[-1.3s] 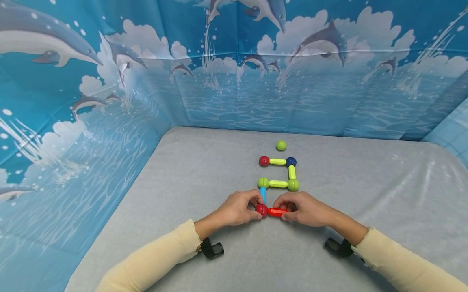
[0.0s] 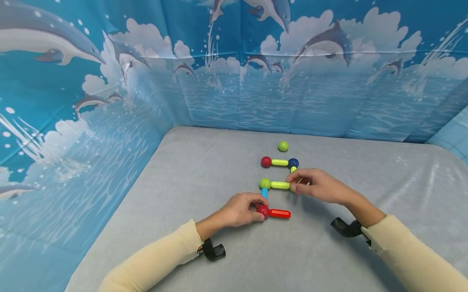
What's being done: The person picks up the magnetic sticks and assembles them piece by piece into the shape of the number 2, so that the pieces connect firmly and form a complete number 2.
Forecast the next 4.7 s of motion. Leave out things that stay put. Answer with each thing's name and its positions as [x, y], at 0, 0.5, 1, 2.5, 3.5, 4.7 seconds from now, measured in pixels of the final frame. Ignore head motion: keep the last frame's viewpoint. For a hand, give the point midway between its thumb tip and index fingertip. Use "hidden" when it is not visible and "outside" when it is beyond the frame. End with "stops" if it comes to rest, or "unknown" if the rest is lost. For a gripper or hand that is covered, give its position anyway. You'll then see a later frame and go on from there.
green magnetic ball: [283, 146] [283, 146] [283, 147] [330, 167] [323, 205] [300, 213]
right hand: [296, 186] [298, 156] [289, 148] [332, 168] [326, 207] [305, 214]

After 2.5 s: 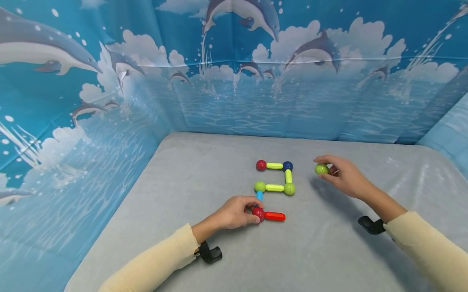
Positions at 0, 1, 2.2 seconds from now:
green magnetic ball: [321, 170] [314, 207] [292, 215]
right hand: [323, 170] [318, 208] [298, 216]

